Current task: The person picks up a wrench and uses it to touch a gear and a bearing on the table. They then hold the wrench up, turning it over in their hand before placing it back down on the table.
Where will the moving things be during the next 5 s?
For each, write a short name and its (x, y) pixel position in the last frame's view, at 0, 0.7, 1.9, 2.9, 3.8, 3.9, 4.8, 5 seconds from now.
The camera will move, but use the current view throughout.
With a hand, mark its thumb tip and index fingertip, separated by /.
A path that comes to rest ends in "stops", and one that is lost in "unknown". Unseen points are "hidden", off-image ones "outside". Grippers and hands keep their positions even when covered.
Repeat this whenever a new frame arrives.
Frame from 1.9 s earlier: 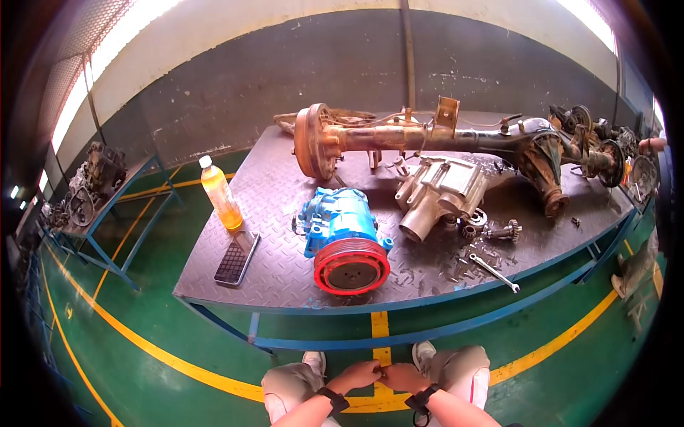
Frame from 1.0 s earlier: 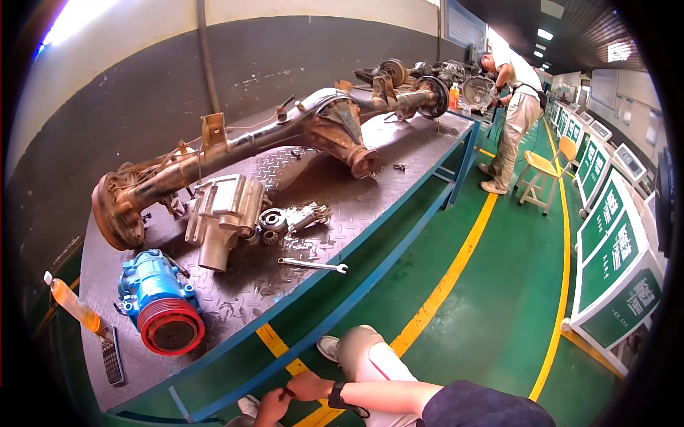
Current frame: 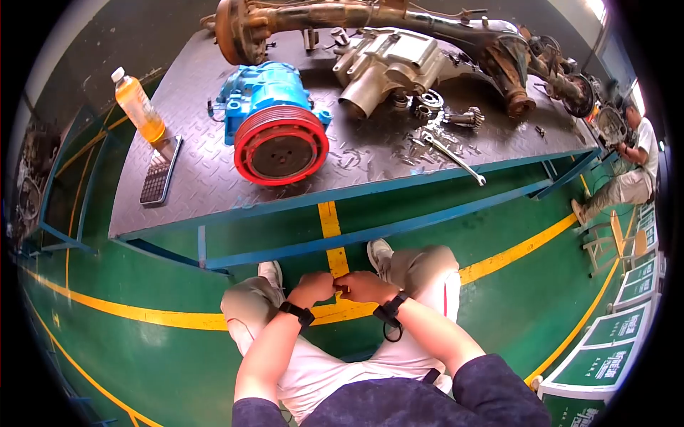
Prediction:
silver combination wrench: (455, 159) (455, 159) (459, 160) (473, 147) (502, 138) (502, 138) (506, 136) (491, 135)
left hand: (340, 290)/(329, 286) (329, 293)/(327, 291) (316, 282)/(313, 275) (230, 283)/(244, 274) (234, 282)/(244, 273) stops
right hand: (343, 296)/(337, 289) (337, 298)/(338, 294) (492, 175)/(482, 195) (501, 166)/(492, 177) (517, 161)/(506, 165) (517, 162)/(506, 166) (519, 162)/(509, 166) (512, 160)/(503, 165)

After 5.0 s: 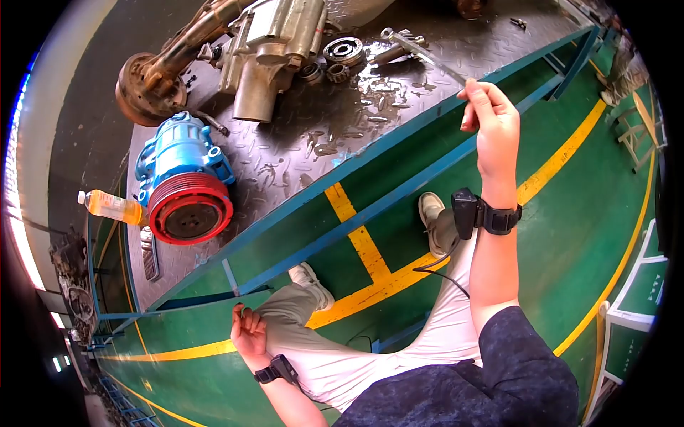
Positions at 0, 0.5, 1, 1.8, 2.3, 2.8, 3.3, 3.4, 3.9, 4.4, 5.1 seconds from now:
silver combination wrench: (431, 59) (401, 94) (454, 51) (456, 59) (451, 8) (420, 15) (436, 14) (438, 14) (436, 18) (441, 22) (438, 29)
left hand: (235, 317)/(240, 307) (235, 317)/(240, 306) (236, 316)/(240, 306) (236, 315)/(241, 305) (242, 307)/(248, 299) (243, 313)/(247, 307) (247, 310)/(250, 302) (246, 310)/(250, 303) (246, 312)/(249, 305) (244, 315)/(247, 309) (249, 310)/(249, 304)
right hand: (473, 83)/(462, 96) (437, 98)/(434, 118) (492, 78)/(474, 87) (490, 82)/(475, 90) (478, 3)/(473, 15) (446, 12)/(443, 25) (452, 9)/(458, 21) (455, 10)/(458, 21) (459, 17)/(460, 25) (462, 26)/(461, 34) (471, 49)/(461, 55)

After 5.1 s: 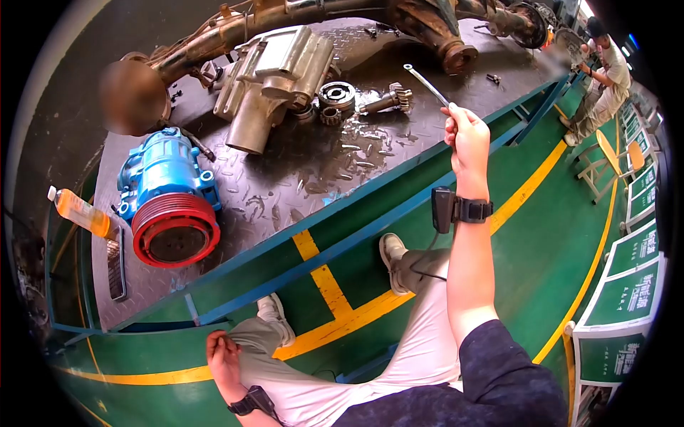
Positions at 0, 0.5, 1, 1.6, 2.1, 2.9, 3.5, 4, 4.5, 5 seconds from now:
silver combination wrench: (429, 86) (432, 91) (436, 95) (443, 102) (442, 105) (442, 107) (441, 108) (442, 107) (436, 66) (410, 70)
left hand: (222, 341)/(222, 334) (212, 354)/(212, 344) (216, 351)/(216, 340) (220, 349)/(218, 338) unknown
right hand: (454, 107)/(444, 111) (457, 109)/(447, 115) (460, 113)/(451, 119) (470, 121)/(463, 128) (470, 124)/(462, 131) (468, 124)/(461, 131) (468, 124)/(461, 132) (469, 123)/(463, 132) (454, 70)/(450, 79) (430, 81)/(430, 81)

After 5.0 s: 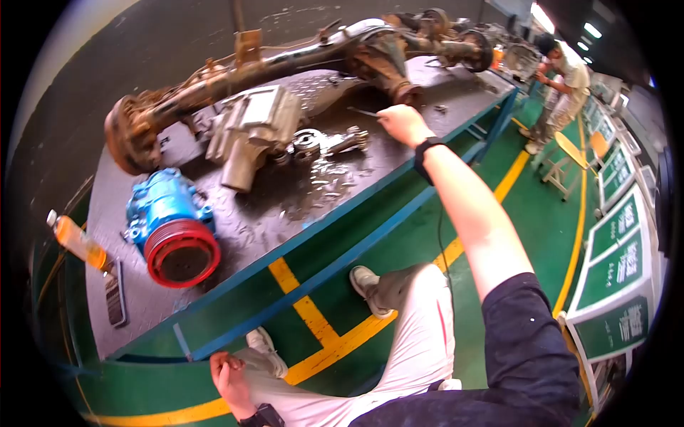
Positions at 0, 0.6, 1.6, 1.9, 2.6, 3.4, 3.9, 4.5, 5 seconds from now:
silver combination wrench: (366, 113) (368, 119) (376, 116) (385, 112) (390, 129) (389, 132) (392, 139) stops
left hand: (224, 365)/(224, 354) (241, 357)/(241, 345) (241, 360)/(239, 351) (242, 360)/(240, 351) (246, 361)/(244, 353) stops
right hand: (382, 121)/(382, 121) (390, 128)/(390, 130) (389, 121)/(387, 125) (405, 120)/(401, 125) (408, 135)/(403, 138) (411, 139)/(403, 144) (416, 147)/(408, 151) stops

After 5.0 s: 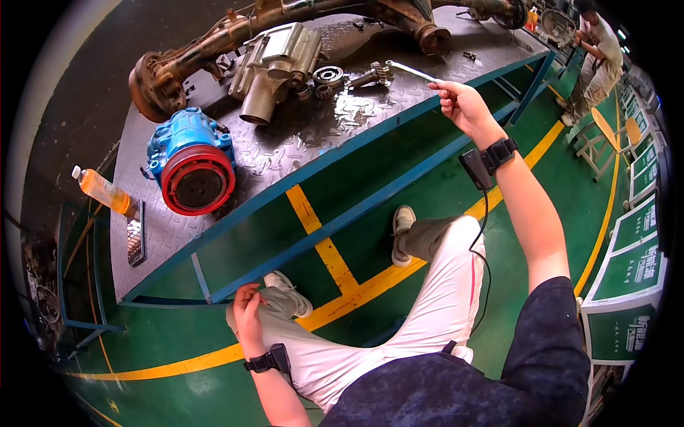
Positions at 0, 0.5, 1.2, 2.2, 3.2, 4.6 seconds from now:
silver combination wrench: (415, 73) (426, 43) (413, 54) (402, 62) (395, 59) (417, 65)
left hand: (257, 294)/(257, 286) (422, 311)/(437, 297) (407, 200)/(409, 202) (416, 216)/(419, 217) (407, 205)/(410, 207) unknown
right hand: (441, 80)/(432, 85) (452, 61)/(441, 65) (425, 60)/(426, 62) (420, 65)/(422, 69) (410, 66)/(413, 67) (445, 64)/(442, 65)

